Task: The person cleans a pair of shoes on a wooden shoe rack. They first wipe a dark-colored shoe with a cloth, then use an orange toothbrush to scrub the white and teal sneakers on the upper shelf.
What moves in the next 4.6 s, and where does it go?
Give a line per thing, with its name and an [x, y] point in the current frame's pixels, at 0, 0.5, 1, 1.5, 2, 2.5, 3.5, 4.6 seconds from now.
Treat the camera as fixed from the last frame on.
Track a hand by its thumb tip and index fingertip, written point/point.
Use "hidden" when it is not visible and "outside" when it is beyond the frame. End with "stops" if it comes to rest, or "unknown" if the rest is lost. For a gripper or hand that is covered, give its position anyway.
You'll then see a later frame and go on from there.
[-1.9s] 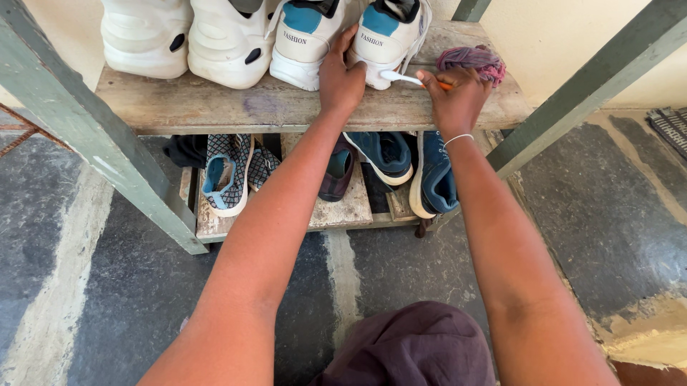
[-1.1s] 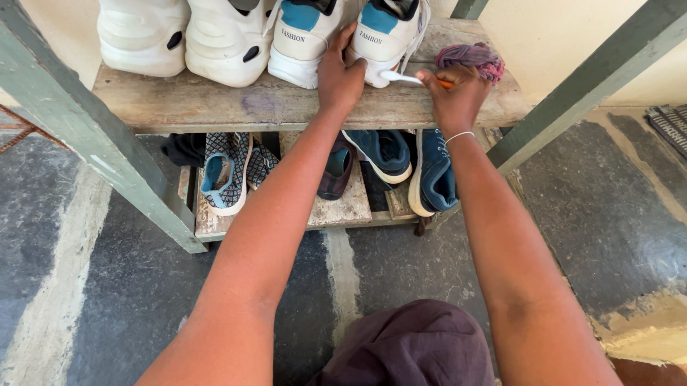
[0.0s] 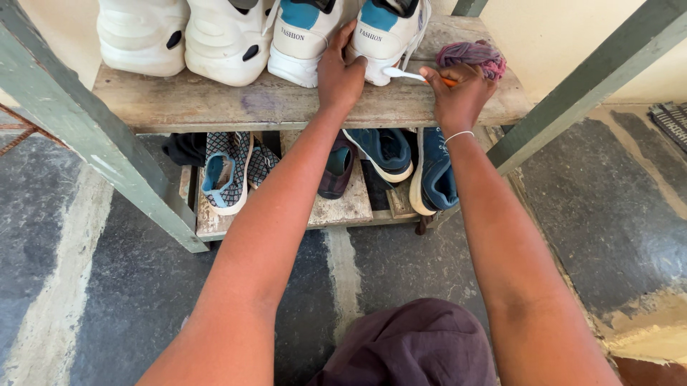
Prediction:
orange and white toothbrush: [435, 79] [441, 77] [435, 79] [434, 79] [443, 74] [439, 74] [445, 76] [429, 61]
right hand: [422, 69]/[434, 80] [424, 68]/[434, 76] [420, 71]/[433, 76] [420, 71]/[433, 77] [429, 65]/[443, 74] [426, 64]/[438, 75] [432, 63]/[446, 79] [422, 67]/[426, 62]

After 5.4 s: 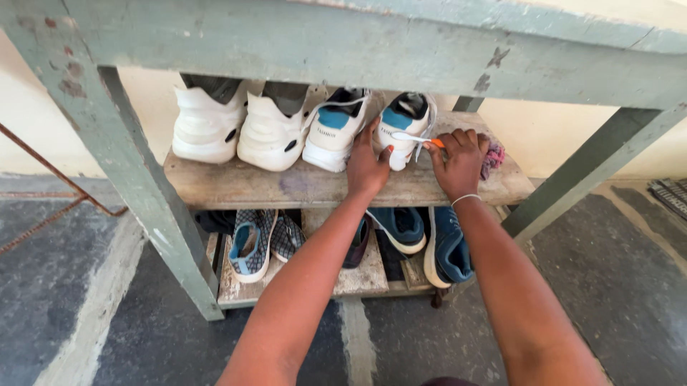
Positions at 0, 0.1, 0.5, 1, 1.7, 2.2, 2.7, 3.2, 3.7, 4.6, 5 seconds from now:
orange and white toothbrush: [434, 142] [429, 146] [437, 140] [433, 143] [432, 146] [434, 143] [440, 141] [444, 139] [444, 139] [453, 161] [425, 161]
left hand: [391, 149]/[375, 116] [391, 149]/[375, 116] [392, 149]/[374, 116] [392, 150]/[376, 117] [392, 150]/[376, 118] [391, 151]/[375, 118] [391, 150]/[375, 118] [391, 151]/[374, 117] [388, 153]/[380, 112] [401, 173]/[375, 105] [406, 179]/[381, 109]
right hand: [423, 146]/[436, 145] [424, 147]/[436, 146] [426, 144]/[438, 144] [423, 147]/[435, 145] [422, 149]/[436, 146] [424, 145]/[438, 147] [429, 142]/[442, 143] [432, 138]/[446, 140] [440, 140]/[451, 139] [451, 188]/[462, 170] [436, 192]/[440, 176]

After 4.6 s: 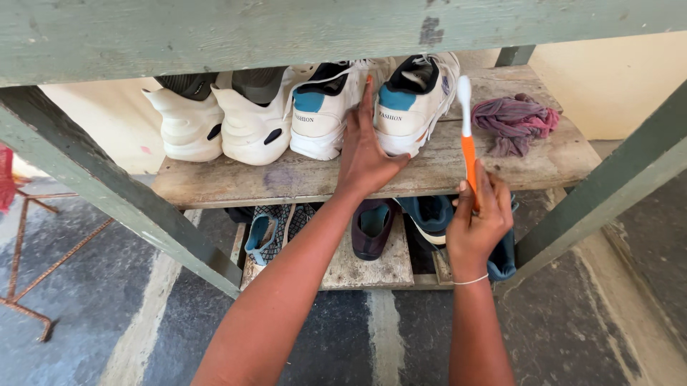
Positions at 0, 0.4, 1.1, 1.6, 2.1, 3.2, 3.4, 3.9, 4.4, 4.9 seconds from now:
orange and white toothbrush: [468, 143] [431, 145] [431, 148] [455, 147] [444, 152] [440, 161] [428, 164] [421, 158] [414, 158] [420, 156]
white and teal sneaker: [416, 100] [420, 101] [422, 114] [420, 117] [413, 108] [416, 107] [417, 108] [423, 114] stops
left hand: [407, 158]/[363, 78] [412, 166]/[371, 82] [397, 174]/[353, 82] [403, 159]/[358, 84] [396, 137]/[333, 84] [394, 134]/[338, 86] [397, 137]/[342, 86] [406, 152]/[356, 90] [402, 151]/[360, 89] [397, 150]/[379, 92]
right hand: [466, 178]/[480, 155] [446, 184]/[451, 163] [444, 196]/[446, 168] [459, 189]/[467, 162] [451, 197]/[453, 164] [451, 199]/[456, 171] [443, 209]/[446, 180] [437, 208]/[441, 175] [435, 213]/[434, 177] [440, 205]/[438, 171]

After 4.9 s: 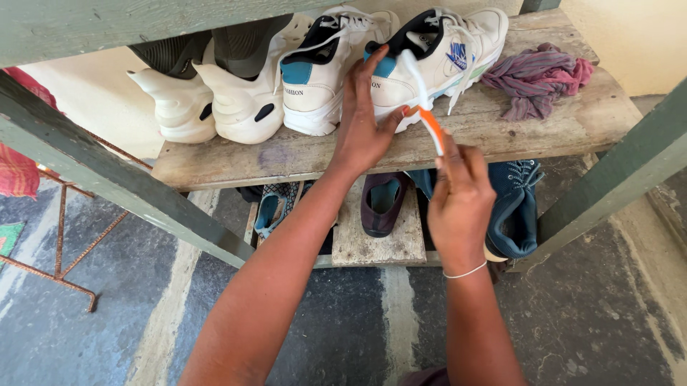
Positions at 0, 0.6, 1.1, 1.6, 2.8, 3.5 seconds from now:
orange and white toothbrush: [428, 116] [518, 109] [481, 135] [439, 142] [431, 149] [426, 153]
white and teal sneaker: [436, 62] [426, 71] [446, 73] stops
left hand: [407, 112]/[378, 45] [409, 121]/[373, 56] [378, 134]/[411, 109] [417, 162]/[421, 110] [411, 152]/[394, 76] [411, 152]/[394, 76]
right hand: [453, 171]/[448, 132] [525, 169]/[535, 135] [485, 202]/[500, 166] [470, 200]/[467, 164] [466, 210]/[460, 170] [459, 215]/[452, 173]

